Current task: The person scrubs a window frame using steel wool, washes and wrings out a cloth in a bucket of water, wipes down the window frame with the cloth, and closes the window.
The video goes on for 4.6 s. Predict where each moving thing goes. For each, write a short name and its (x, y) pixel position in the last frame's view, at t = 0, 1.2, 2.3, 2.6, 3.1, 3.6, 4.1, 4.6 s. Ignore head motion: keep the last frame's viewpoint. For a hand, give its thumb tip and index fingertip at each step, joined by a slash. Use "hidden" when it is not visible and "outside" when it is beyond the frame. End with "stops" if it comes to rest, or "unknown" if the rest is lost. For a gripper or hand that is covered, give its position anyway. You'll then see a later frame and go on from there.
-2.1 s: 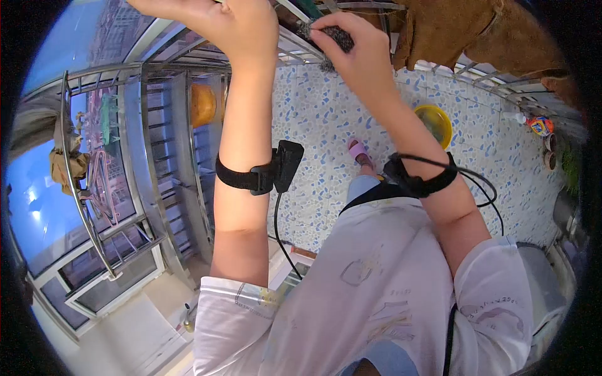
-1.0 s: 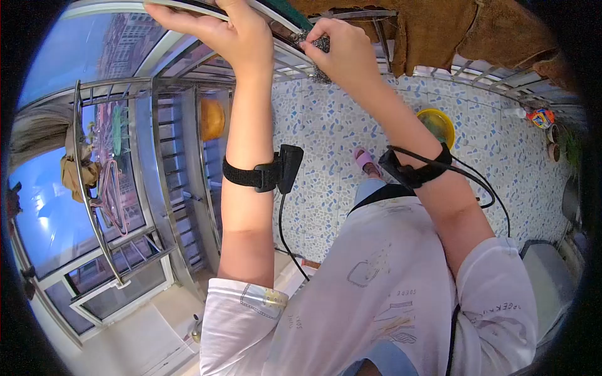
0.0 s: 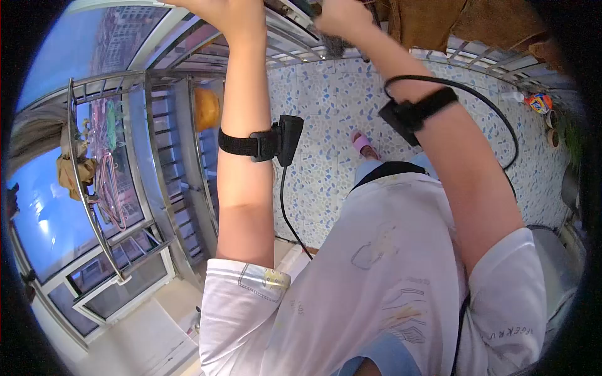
steel wool scrubber: (333, 41) (294, 20) (282, 33) (322, 57) (256, 42) hidden hidden hidden
white-framed window sash: (284, 11) outside (230, 13) (225, 27) (112, 29) (62, 56) hidden hidden
left hand: outside outside (181, 4)/(129, 29) (168, 26)/(128, 54) (172, 31)/(131, 36) (154, 64)/(106, 63) unknown
right hand: (319, 18)/(324, 8) (287, 21)/(291, 14) (277, 34)/(279, 26) (314, 55)/(316, 50) (246, 46)/(246, 36) unknown

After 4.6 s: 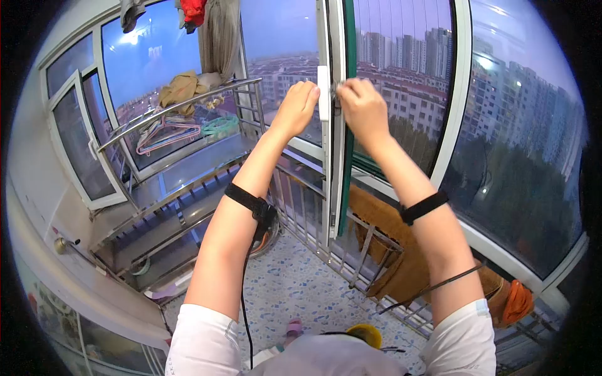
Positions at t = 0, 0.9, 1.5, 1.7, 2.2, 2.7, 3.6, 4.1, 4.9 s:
steel wool scrubber: (338, 91) outside outside outside outside outside outside outside outside
white-framed window sash: (336, 118) (328, 67) (325, 37) (326, 37) (325, 39) (328, 39) (333, 42) stops
left hand: (317, 86)/(314, 92) (319, 53)/(290, 34) (331, 39)/(317, 23) (331, 41)/(317, 23) (329, 40)/(318, 24) (331, 41)/(319, 26) (337, 41)/(324, 32) (337, 42)/(325, 27) unknown
right hand: (345, 95)/(342, 91) outside outside outside outside outside outside outside outside

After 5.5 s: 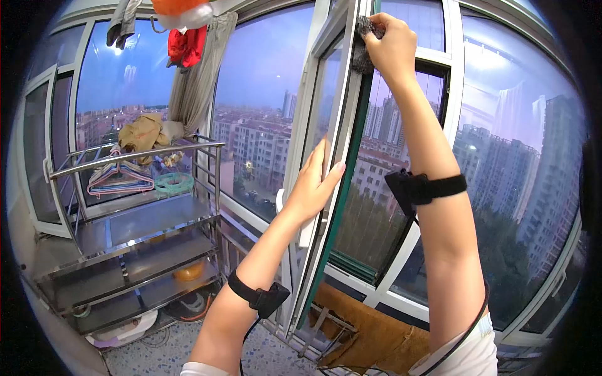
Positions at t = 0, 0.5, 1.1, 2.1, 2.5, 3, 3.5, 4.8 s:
steel wool scrubber: (364, 40) (363, 37) (409, 20) (366, 34) (374, 24) (374, 30) (362, 54) (366, 29)
left hand: (342, 162)/(326, 133) (340, 161)/(325, 133) (341, 160)/(324, 136) (339, 160)/(323, 138) (341, 160)/(324, 137) (335, 159)/(322, 137) (335, 158)/(322, 137) (321, 153)/(321, 139)
right hand: (369, 29)/(371, 18) (368, 25)/(369, 13) (408, 11)/outside (370, 29)/(366, 17) (380, 21)/(373, 5) (383, 30)/(377, 1) (377, 48)/(364, 21) (372, 26)/(367, 9)

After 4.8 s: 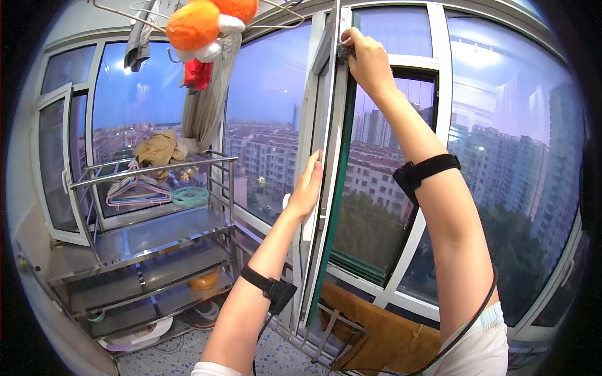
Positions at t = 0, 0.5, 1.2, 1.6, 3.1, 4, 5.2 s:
steel wool scrubber: (345, 52) (343, 50) (347, 54) (343, 46) (384, 146) (369, 125) (355, 51)
white-framed window sash: (329, 162) (329, 164) (328, 164) (326, 162) (335, 169) (334, 174) (334, 161)
left hand: (316, 160)/(318, 148) (318, 161)/(318, 148) (318, 160)/(319, 147) (317, 161)/(317, 147) (369, 171)/(358, 149) (335, 133)/(324, 111) (340, 169)/(324, 137)
right hand: (351, 48)/(344, 35) (355, 43)/(347, 36) (353, 48)/(343, 39) (356, 40)/(348, 37) (392, 123)/(391, 107) (367, 129)/(367, 101) (347, 54)/(351, 41)

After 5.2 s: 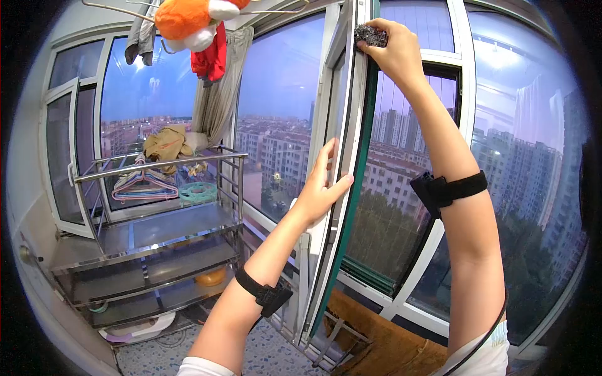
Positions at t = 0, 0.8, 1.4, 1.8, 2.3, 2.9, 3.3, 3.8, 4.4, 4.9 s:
steel wool scrubber: (371, 37) (381, 46) (384, 47) (386, 51) (386, 50) (385, 48) (414, 38) (382, 46) (377, 41) (380, 38)
right hand: (361, 40)/(365, 26) (368, 32)/(379, 31) (367, 39)/(378, 32) (364, 42)/(379, 39) (362, 38)/(374, 35) (360, 38)/(373, 37) (393, 28)/(407, 34) (370, 31)/(384, 30) (363, 43)/(377, 25) (358, 34)/(365, 28)

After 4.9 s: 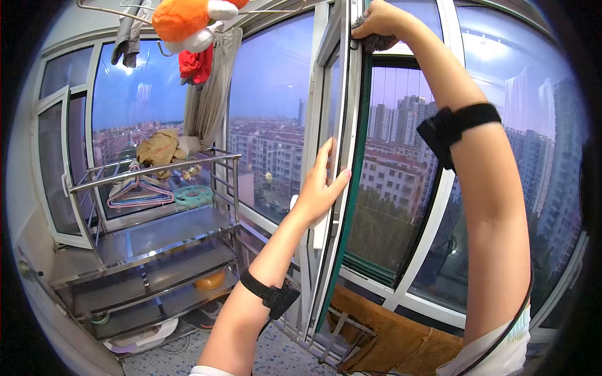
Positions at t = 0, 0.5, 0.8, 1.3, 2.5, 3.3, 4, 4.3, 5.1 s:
steel wool scrubber: (374, 37) (411, 57) (375, 33) (374, 22) (357, 5) (354, 29) stops
right hand: (353, 33)/(359, 27) (397, 58)/(406, 44) (360, 29)/(371, 18) (361, 12)/(374, 4) (359, 5)/(358, 0) (354, 25)/(350, 14) (356, 29)/(351, 19) (354, 30)/(350, 21) (357, 35)/(353, 26)

